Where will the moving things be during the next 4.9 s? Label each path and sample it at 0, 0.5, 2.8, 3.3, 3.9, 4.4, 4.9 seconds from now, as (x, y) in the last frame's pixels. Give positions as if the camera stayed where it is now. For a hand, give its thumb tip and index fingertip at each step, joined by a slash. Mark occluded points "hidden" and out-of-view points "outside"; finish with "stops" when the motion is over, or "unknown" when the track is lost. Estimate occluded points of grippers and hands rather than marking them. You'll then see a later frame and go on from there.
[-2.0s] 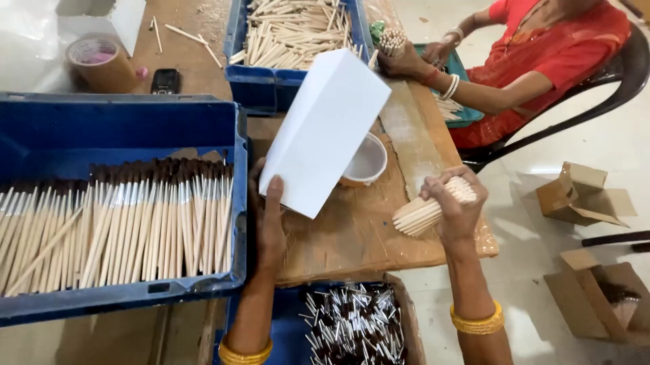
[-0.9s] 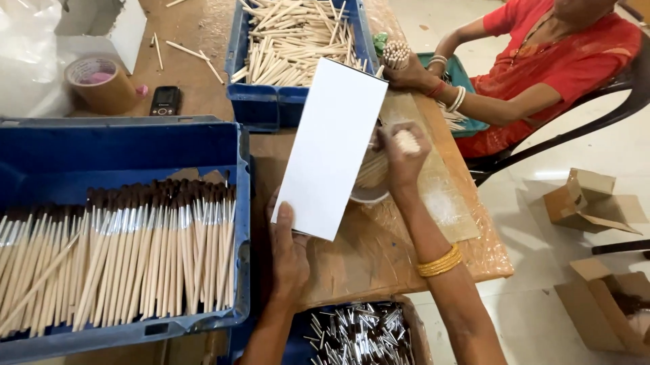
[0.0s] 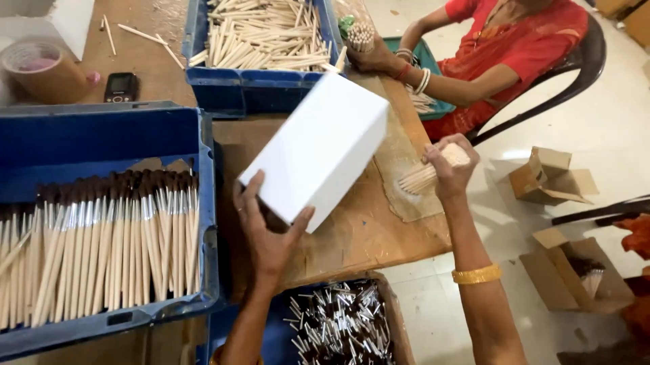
white cardboard box: (317, 150) (324, 163) (315, 181) stops
bundle of wooden brush handles: (433, 168) (435, 172) outside outside outside outside outside
left hand: (310, 209)/(256, 172) (326, 210)/(286, 171) unknown
right hand: (431, 145)/(439, 150) (425, 151)/(435, 152) (481, 346)/(476, 357) (452, 352)/(451, 364) (419, 342)/(416, 341) outside outside

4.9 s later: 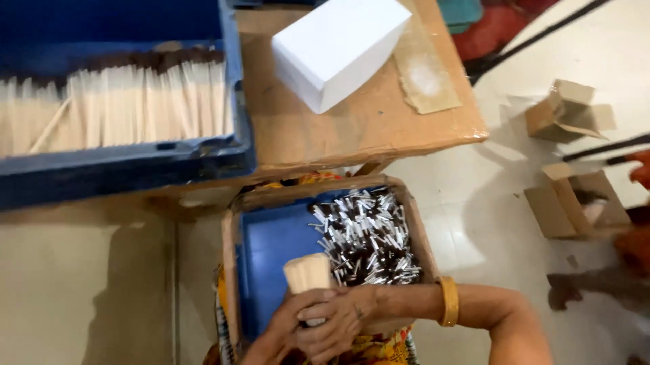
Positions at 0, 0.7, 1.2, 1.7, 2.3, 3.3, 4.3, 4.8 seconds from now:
bundle of wooden brush handles: (310, 284) (296, 286) (301, 281) (276, 272) (279, 267) (276, 261) (287, 267) (300, 273)
wooden-handled paintbrush: hidden hidden hidden hidden hidden hidden (309, 274) (322, 278)
left hand: (325, 297)/(338, 290) (317, 283)/(307, 272) (325, 290)/(316, 277) (291, 277)/(289, 269) (296, 274)/(294, 269) (295, 267)/(290, 261) (306, 274)/(304, 266) (319, 285)/(316, 275)
right hand: (322, 353)/(304, 355) (327, 277)/(307, 280) (326, 274)/(307, 272) (327, 314)/(320, 286) (316, 221)/(318, 211) (318, 214)/(315, 204) (332, 224)/(327, 228) (333, 242)/(333, 246)

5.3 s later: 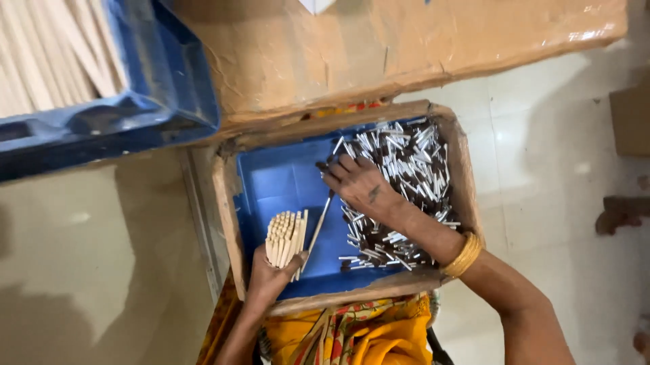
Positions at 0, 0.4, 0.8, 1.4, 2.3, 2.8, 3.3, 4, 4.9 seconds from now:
bundle of wooden brush handles: (286, 240) (272, 247) (277, 255) (275, 256) (268, 259) (261, 266) (271, 260) (266, 261) (253, 262)
wooden-handled paintbrush: hidden (306, 236) (315, 253) (303, 246) hidden hidden hidden hidden hidden
wooden-handled paintbrush: hidden hidden hidden hidden (297, 269) (289, 257) hidden hidden hidden
left hand: (304, 253)/(299, 243) (297, 260)/(294, 243) (300, 275)/(301, 252) (289, 275)/(284, 259) (292, 278)/(292, 250) (275, 279)/(267, 261) (294, 276)/(291, 247) (281, 280)/(273, 257) (278, 272)/(279, 259)
right hand: (343, 186)/(328, 171) (335, 197)/(332, 194) (338, 206)/(333, 210) (327, 211)/(318, 182) (323, 218)/(320, 221) (315, 202)/(307, 186) (324, 209)/(318, 215) (325, 191)/(319, 174) (307, 208)/(304, 209)

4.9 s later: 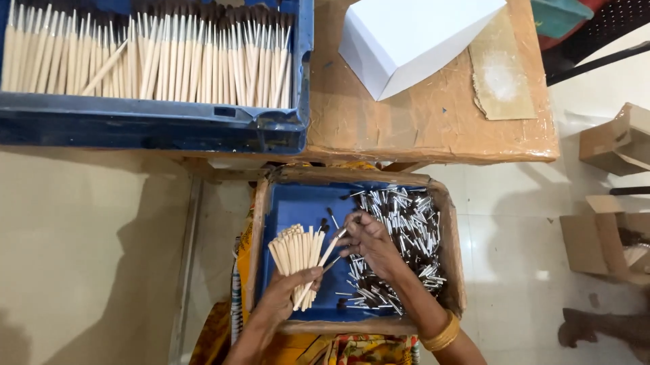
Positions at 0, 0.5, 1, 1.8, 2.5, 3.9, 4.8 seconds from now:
bundle of wooden brush handles: (297, 262) (306, 264) (295, 269) (320, 277) (300, 258) (312, 252) (322, 251)
wooden-handled paintbrush: hidden hidden hidden hidden hidden (344, 253) (363, 255)
left hand: (317, 272)/(316, 264) (324, 277)/(322, 260) (308, 281)/(302, 265) (316, 282)/(319, 263) (319, 267)/(315, 258) (333, 262)/(330, 253) (340, 267)/(337, 257)
right hand: (350, 223)/(346, 225) (352, 235)/(352, 238) (341, 228)/(341, 214) (340, 239)/(343, 242) (368, 206)/(367, 198) (390, 209)/(389, 206) (368, 236)/(366, 239)

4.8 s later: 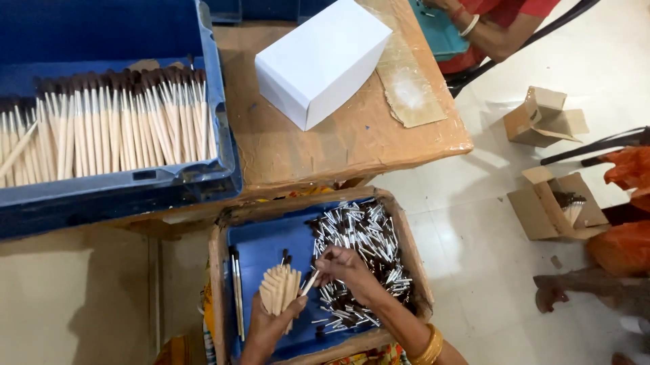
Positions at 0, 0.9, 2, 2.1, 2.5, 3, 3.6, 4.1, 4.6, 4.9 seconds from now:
bundle of wooden brush handles: (280, 291) (257, 313) (282, 317) (267, 320) (256, 307) (273, 299) (256, 313) (266, 306) (267, 323) (255, 310)
wooden-handled paintbrush: (307, 288) (229, 281) stops
wooden-handled paintbrush: hidden hidden hidden hidden (281, 301) (297, 288) (285, 299) hidden hidden hidden
left hand: (302, 302)/(297, 292) (267, 329)/(260, 305) (277, 327)/(271, 307) (276, 330)/(267, 314) (279, 307)/(274, 298) (294, 307)/(287, 294) (274, 321)/(267, 310) (291, 304)/(287, 298) (279, 332)/(268, 316) (273, 319)/(269, 308)
right hand: (321, 264)/(320, 267) (312, 257)/(309, 249) (292, 260)/(296, 259) (290, 250)/(297, 241) (303, 251)/(302, 252) (308, 264)/(310, 267) (312, 232)/(312, 229) (310, 261)/(309, 263) (311, 248)/(315, 244) (315, 249)/(304, 238)

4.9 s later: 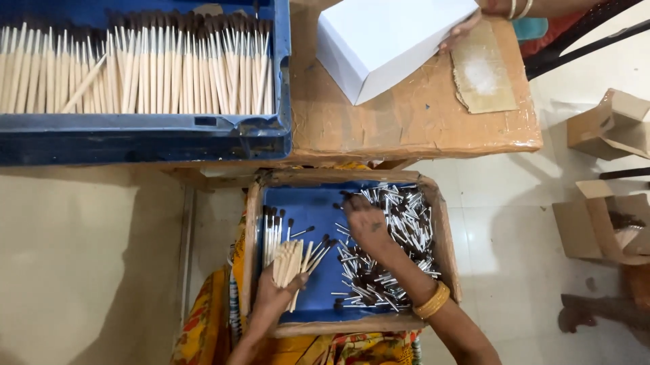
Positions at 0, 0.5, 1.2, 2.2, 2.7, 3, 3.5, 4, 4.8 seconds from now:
bundle of wooden brush handles: (288, 265) (288, 268) (316, 294) (271, 280) (290, 270) (299, 269) (310, 274) (285, 262) (299, 266)
wooden-handled paintbrush: (304, 268) (317, 267) (319, 265) hidden hidden hidden hidden hidden hidden
wooden-handled paintbrush: hidden hidden hidden (292, 273) (315, 270) (322, 255) hidden hidden hidden
wooden-handled paintbrush: hidden hidden hidden hidden hidden hidden hidden (309, 263) (329, 228)
left hand: (305, 277)/(302, 265) (313, 270)/(312, 264) (306, 294)/(308, 279) (292, 280)/(289, 270) (309, 272)/(310, 269) (311, 279)/(308, 266) (295, 290)/(295, 272) (309, 264)/(309, 257) (324, 272)/(319, 262)
right hand: (356, 219)/(347, 206) (342, 230)/(342, 231) (326, 248)/(327, 253) (304, 226)/(303, 220) (340, 231)/(337, 233) (334, 237)/(333, 242) (344, 227)/(339, 220) (345, 227)/(340, 222) (348, 235)/(348, 237)

